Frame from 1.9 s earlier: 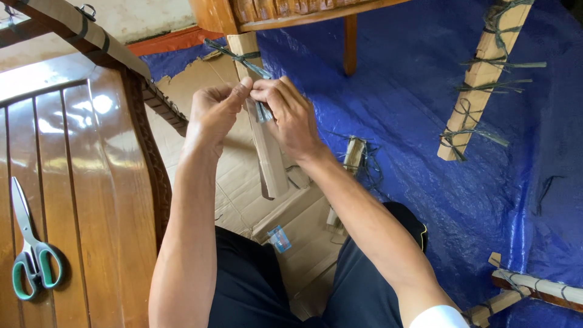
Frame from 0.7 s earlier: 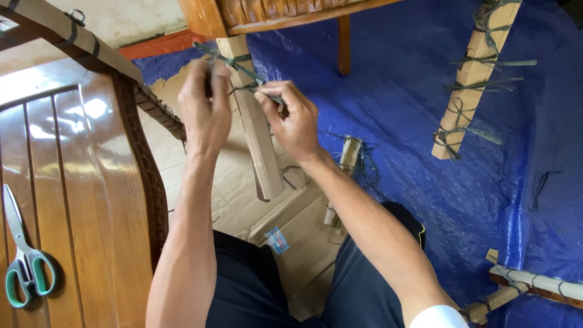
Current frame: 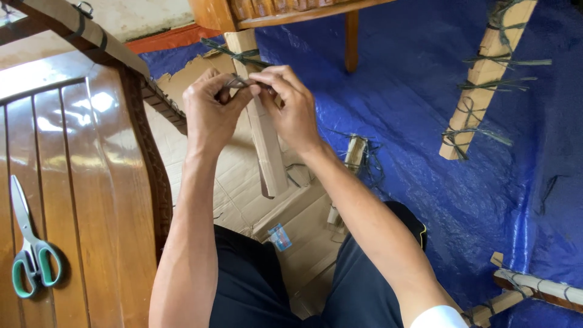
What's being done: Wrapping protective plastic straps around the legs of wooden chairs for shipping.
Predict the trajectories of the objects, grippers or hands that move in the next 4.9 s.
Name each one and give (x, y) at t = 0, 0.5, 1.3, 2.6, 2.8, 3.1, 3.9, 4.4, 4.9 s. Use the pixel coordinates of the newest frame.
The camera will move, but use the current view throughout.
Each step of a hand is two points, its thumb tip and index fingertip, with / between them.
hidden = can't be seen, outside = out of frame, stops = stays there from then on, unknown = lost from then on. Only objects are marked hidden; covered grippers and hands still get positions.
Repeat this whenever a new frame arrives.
dark green plastic strap: (244, 83) (253, 81) (244, 81) (251, 73) (247, 75) (249, 75) (246, 76) stops
left hand: (255, 89)/(241, 86) (238, 91)/(231, 72) (241, 94)/(239, 92) (245, 84)/(242, 77) (242, 84)/(241, 78) (245, 86)/(242, 81) (243, 87)/(239, 80) (228, 88)/(213, 75) (249, 92)/(241, 90)
right hand: (255, 87)/(254, 76) (257, 82)/(264, 83) (251, 83)/(254, 79) (252, 72)/(259, 73) (251, 80)/(249, 74) (250, 75)/(254, 74) (252, 88)/(246, 75) (255, 85)/(257, 83) (246, 83)/(255, 86)

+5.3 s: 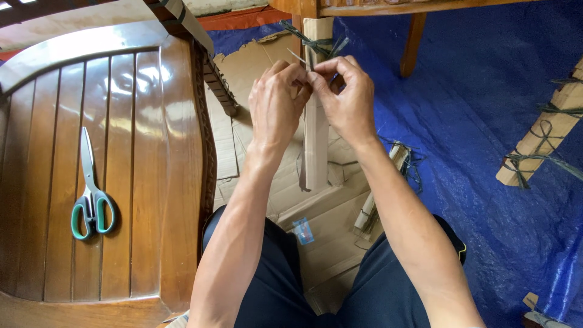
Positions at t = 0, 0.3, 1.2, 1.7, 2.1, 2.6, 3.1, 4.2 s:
dark green plastic strap: (309, 68) (315, 72) (321, 59) (327, 61) (322, 55) (318, 57) (323, 59) (307, 77)
thin dark green plastic strap: hidden hidden (407, 167) (413, 173) (413, 177) (410, 178) (391, 141) (306, 113)
left hand: (308, 88)/(303, 82) (300, 85)/(297, 81) (317, 65)/(309, 61) (326, 65)/(320, 63) (318, 58)/(311, 63) (316, 57)/(314, 55) (328, 71)/(326, 66) (281, 123)/(292, 112)
right hand: (309, 74)/(316, 71) (328, 64)/(336, 70) (399, 129)/(404, 131) (409, 181)/(413, 181) (416, 188)/(422, 186) (409, 185)/(413, 187) (391, 147)/(394, 147) (305, 115)/(297, 106)

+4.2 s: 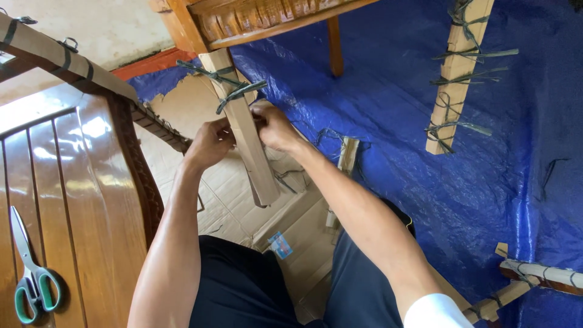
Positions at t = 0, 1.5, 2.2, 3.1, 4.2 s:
thin dark green plastic strap: (253, 123) (247, 123) (240, 119) (226, 121) (255, 131)
left hand: (232, 138)/(240, 125) (232, 129)/(226, 132) (222, 129)/(222, 125) (223, 126)/(227, 120) (241, 134)/(246, 129)
right hand: (253, 124)/(242, 118) (264, 117)/(269, 120) (267, 112)/(273, 114) (273, 114)/(273, 102) (259, 126)/(262, 129)

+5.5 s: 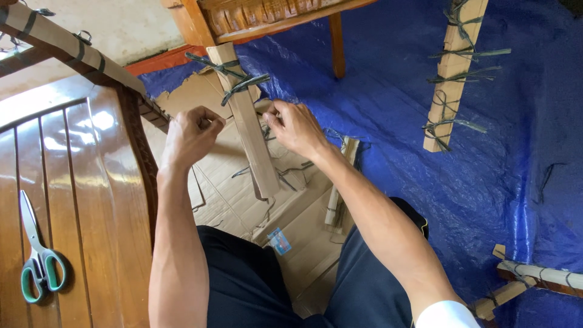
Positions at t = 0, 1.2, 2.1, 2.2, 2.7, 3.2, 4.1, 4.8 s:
thin dark green plastic strap: (239, 117) (245, 116) (249, 123) (250, 131) (243, 126) (243, 120) (238, 125) (244, 123)
left hand: (220, 123)/(219, 122) (221, 126)/(218, 134) (228, 127)/(225, 127) (234, 131)/(232, 129) (239, 127)/(234, 117) (236, 130)/(239, 120) (245, 140)/(242, 136) (236, 115)/(233, 117)
right hand: (266, 114)/(270, 118) (266, 114)/(274, 118) (271, 114)/(276, 116) (265, 120)/(270, 121) (249, 128)/(255, 124) (248, 116)/(244, 118) (243, 122)/(244, 116) (245, 129)/(242, 124)

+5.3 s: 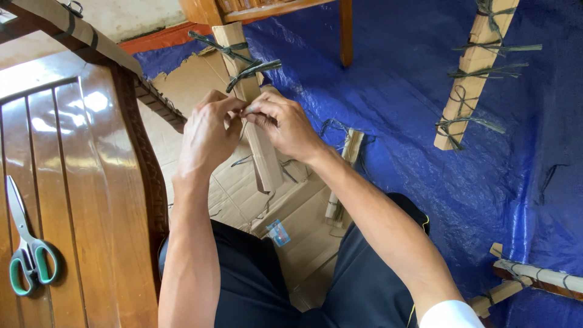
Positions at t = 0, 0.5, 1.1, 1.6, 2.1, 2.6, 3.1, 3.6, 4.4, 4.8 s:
thin dark green plastic strap: (244, 112) (251, 107) (250, 95) (251, 101) (248, 100) (248, 101) (241, 104) stops
left hand: (236, 117)/(245, 107) (245, 101)/(246, 111) (223, 96)/(230, 97) (215, 92)/(221, 96) (250, 104)/(244, 98) (249, 99)/(241, 97) (244, 106)/(238, 94) (237, 112)/(234, 103) (238, 100)/(232, 101) (235, 110)/(236, 95)
right hand: (247, 118)/(245, 112) (262, 113)/(257, 109) (265, 98)/(273, 96) (269, 98)/(276, 99) (252, 102)/(254, 94) (249, 111)/(250, 101) (251, 107)/(251, 101) (248, 102)/(248, 99) (245, 112)/(244, 105) (243, 108)/(244, 103)

